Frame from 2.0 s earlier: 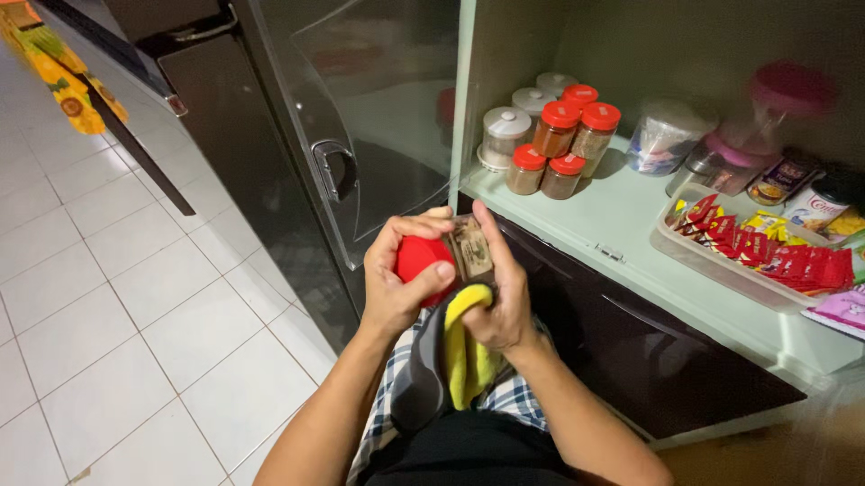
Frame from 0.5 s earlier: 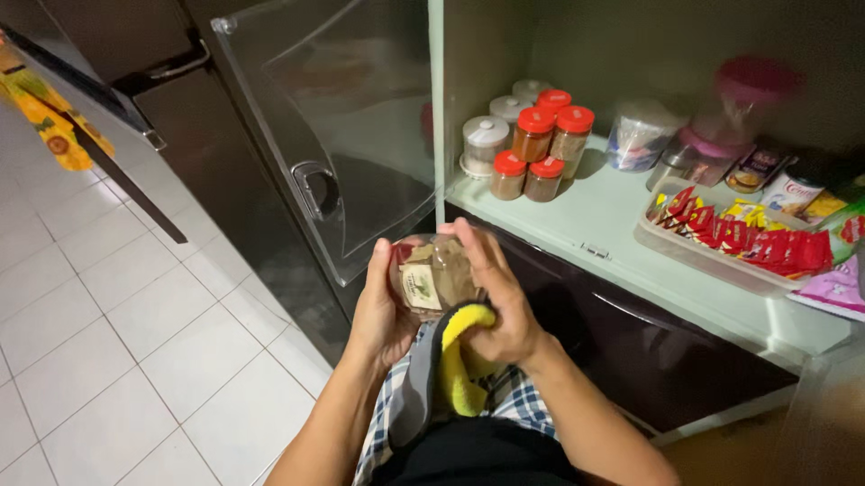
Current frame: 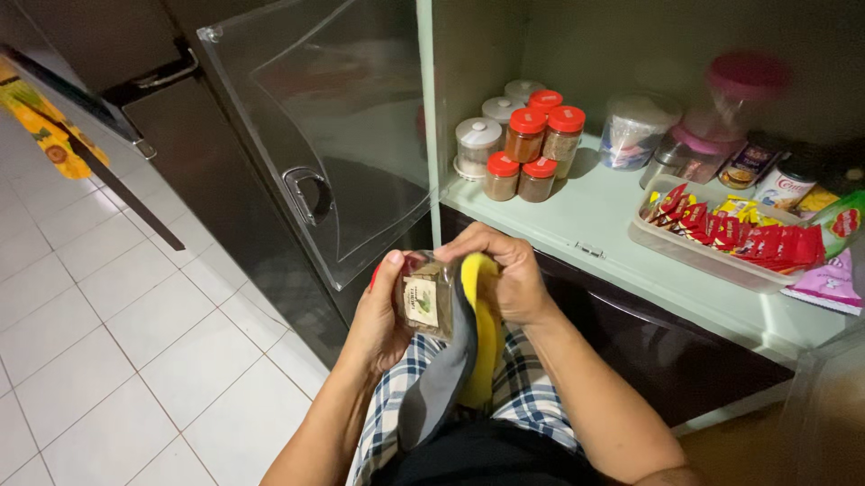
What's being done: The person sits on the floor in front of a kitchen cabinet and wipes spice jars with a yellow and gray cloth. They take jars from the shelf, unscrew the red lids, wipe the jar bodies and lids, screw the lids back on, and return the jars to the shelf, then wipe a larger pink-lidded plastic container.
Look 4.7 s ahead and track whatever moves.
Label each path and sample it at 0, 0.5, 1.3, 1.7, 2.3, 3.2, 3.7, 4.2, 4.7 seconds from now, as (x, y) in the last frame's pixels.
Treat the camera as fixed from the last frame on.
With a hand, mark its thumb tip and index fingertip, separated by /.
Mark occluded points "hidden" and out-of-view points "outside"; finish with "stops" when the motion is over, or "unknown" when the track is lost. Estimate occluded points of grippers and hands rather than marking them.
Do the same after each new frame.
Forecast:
clear jar of bay leaves: (427, 297) (449, 292) (433, 276) (464, 291) (430, 249) (435, 269) (429, 275) (408, 285) (423, 229)
wide red jar lid: (378, 278) (417, 302) (385, 278) (444, 314) (433, 272) (419, 217) (420, 256) (411, 258) (450, 196)
yellow and gray cloth: (461, 346) (468, 343) (443, 351) (476, 338) (458, 340) (465, 326) (421, 412) stops
left hand: (394, 255)/(422, 258) (465, 316)/(425, 261) (393, 276)/(392, 255) (469, 320)/(456, 272) (374, 217)/(401, 215) (443, 233)/(412, 181) (457, 286)/(401, 216) (419, 274)/(385, 226) (445, 308)/(371, 230)
right hand: (453, 272)/(447, 260) (483, 275)/(439, 233) (449, 301)/(461, 228) (484, 243)/(442, 245) (479, 244)/(454, 208) (475, 219)/(468, 235) (383, 378)/(383, 375) (393, 274)/(405, 229) (443, 201)/(445, 188)

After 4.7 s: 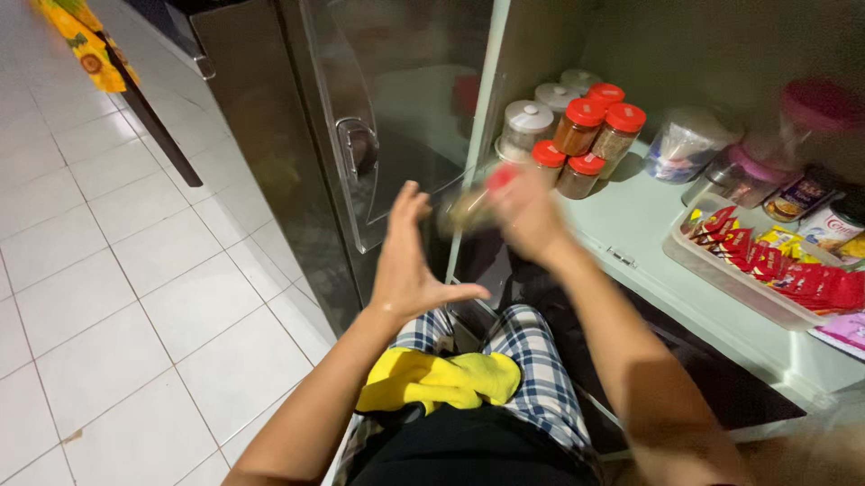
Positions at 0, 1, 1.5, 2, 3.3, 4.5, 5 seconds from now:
clear jar of bay leaves: (468, 208) (460, 248) (457, 265) (445, 270) (447, 276) (484, 307) (481, 275)
wide red jar lid: (501, 180) (466, 214) (466, 231) (459, 242) (519, 219) (501, 247) (492, 221)
left hand: (478, 292)/(420, 200) (484, 277)/(458, 243) (483, 287)/(457, 232) (476, 291)/(444, 233) (453, 302)/(447, 244) (468, 281)/(502, 273) (478, 262)/(489, 241)
right hand: (496, 183)/(496, 170) (446, 227)/(459, 215) (458, 249)/(450, 191) (456, 287)/(471, 229) (531, 250)/(506, 180) (551, 271)/(480, 246) (478, 148)/(469, 171)

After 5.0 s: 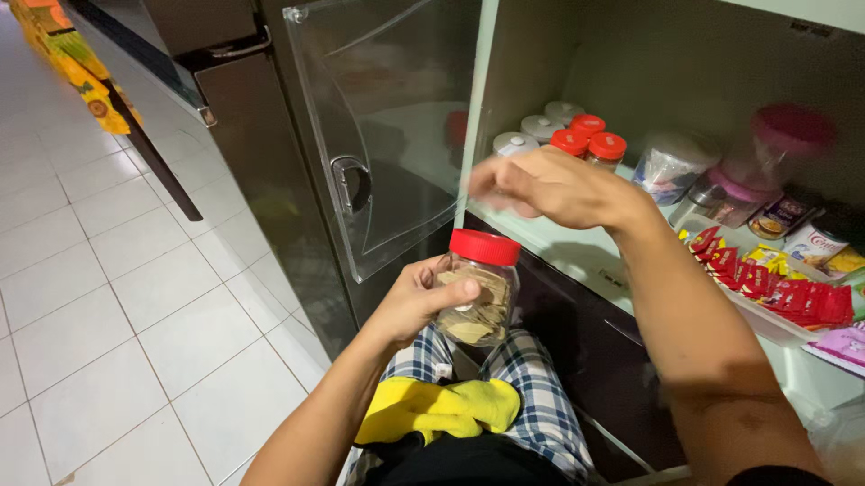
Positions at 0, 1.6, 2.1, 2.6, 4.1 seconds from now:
clear jar of bay leaves: (476, 300) (428, 259) (423, 274) (413, 291) (444, 300)
wide red jar lid: (484, 247) (423, 213) (420, 228) (416, 247) (468, 301)
yellow and gray cloth: (435, 409) (435, 409) (442, 369) (487, 288) (516, 330)
left hand: (471, 288)/(482, 267) (401, 232)/(426, 235) (393, 242)/(416, 240) (402, 267)/(403, 253) (466, 347)/(445, 271)
right hand: (465, 181)/(460, 201) (466, 282)/(464, 278) (464, 333)/(450, 328) (540, 239)/(496, 236) (489, 297)/(465, 274)

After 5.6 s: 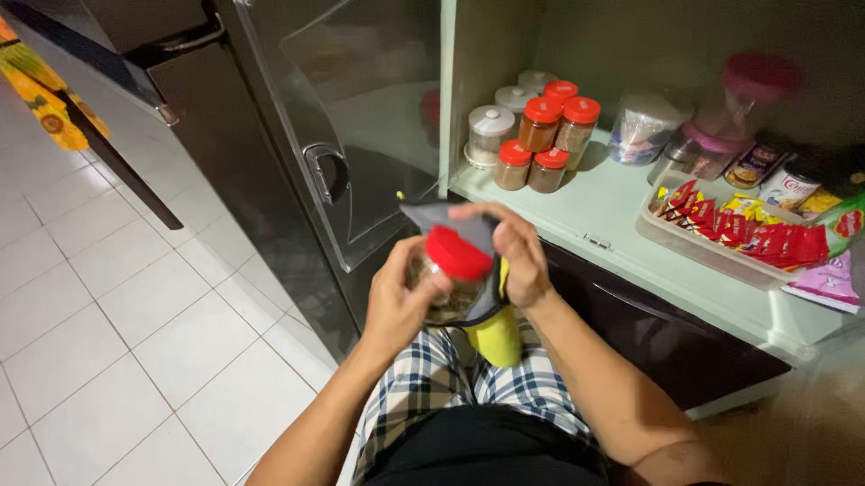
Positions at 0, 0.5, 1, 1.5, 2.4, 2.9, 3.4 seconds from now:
clear jar of bay leaves: (446, 288) (429, 251) (424, 249) (431, 260) (423, 270) (437, 263) (428, 269)
wide red jar lid: (457, 252) (422, 211) (423, 208) (419, 214) (411, 229) (420, 217) (410, 228)
yellow and gray cloth: (488, 300) (464, 290) (446, 280) (455, 328) (446, 324) (456, 335) (454, 300)
left hand: (445, 273)/(431, 245) (410, 233)/(421, 226) (391, 229)/(438, 215) (389, 230)/(431, 214) (405, 237)/(411, 240) (392, 232)/(424, 227) (412, 244)/(437, 227)
right hand: (499, 229)/(462, 226) (460, 240)/(464, 195) (452, 266)/(449, 212) (466, 218)/(444, 212) (455, 237)/(446, 208) (485, 221)/(452, 201) (462, 230)/(441, 200)

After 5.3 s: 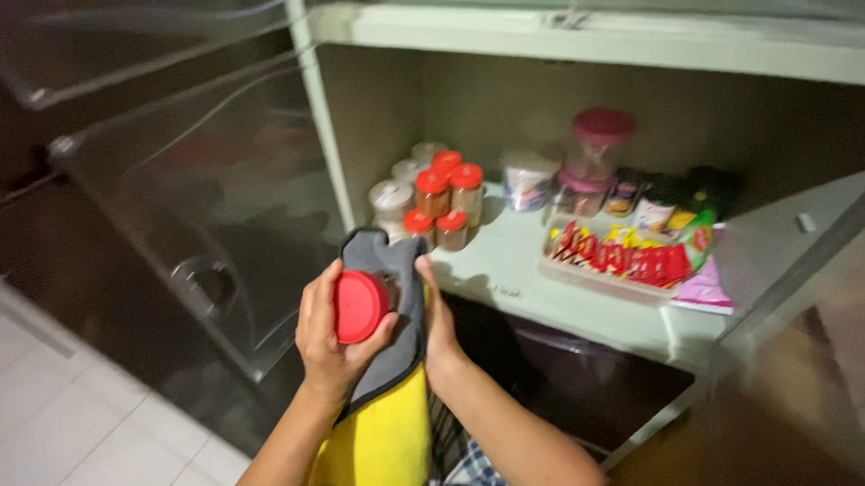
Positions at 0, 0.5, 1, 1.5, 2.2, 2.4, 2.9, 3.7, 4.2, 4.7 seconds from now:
clear jar of bay leaves: (384, 297) (415, 270) (458, 258) (491, 254) (491, 232) stops
wide red jar lid: (357, 306) (398, 227) (475, 216) (500, 211) (490, 208) stops
yellow and gray cloth: (384, 371) (479, 288) (497, 312) (452, 291) (423, 313) (437, 304) (462, 299) (326, 288) (371, 350) (431, 387)
clear plastic container with pink lid: (596, 146) (596, 146) (596, 146) (596, 146) (596, 146) (598, 130) (607, 121) (390, 341) (332, 395) (357, 365)
left hand: (394, 311)/(339, 262) (428, 239)/(393, 197) (438, 196)/(461, 199) (419, 248)/(427, 231) (401, 261)/(405, 257) (421, 254)/(422, 244) (411, 261)/(415, 239) (385, 400)/(343, 283) (258, 433)/(320, 347) (308, 433)/(322, 310)
right hand: (427, 263)/(383, 266) (466, 250)/(457, 220) (476, 246)/(453, 241) (498, 233)/(490, 211) (506, 200)/(538, 160) (576, 120)/(610, 110) (575, 106)/(630, 74) (389, 391)/(393, 265) (369, 349)/(356, 315) (408, 359)/(413, 351)

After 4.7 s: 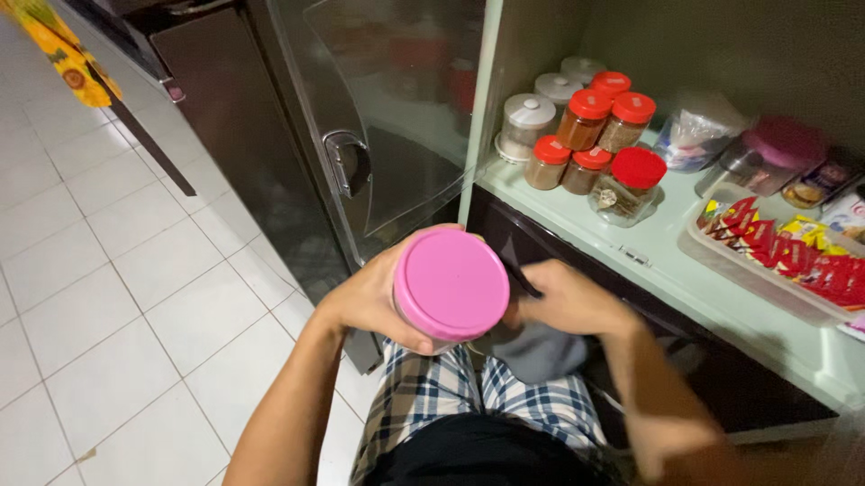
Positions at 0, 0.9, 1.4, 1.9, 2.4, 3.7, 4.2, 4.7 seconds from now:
yellow and gray cloth: (530, 337) (467, 321) (464, 323) (450, 331) (530, 286) (483, 352) (467, 307) (479, 322)
clear plastic container with pink lid: (447, 290) (425, 275) (428, 289) (451, 264) (418, 287) (465, 381) (456, 366) (447, 352)
left hand: (424, 349)/(449, 229) (452, 328)/(431, 225) (450, 320)/(438, 228) (456, 284)/(430, 201) (426, 323)/(418, 228) (454, 392)/(477, 321) (455, 249)/(469, 203) (424, 362)/(454, 289)
right hand: (509, 302)/(513, 295) (455, 304)/(477, 282) (457, 259)/(466, 217) (445, 304)/(451, 275) (589, 203)/(566, 195) (487, 430)/(456, 363) (486, 204)/(457, 192) (478, 394)/(445, 290)

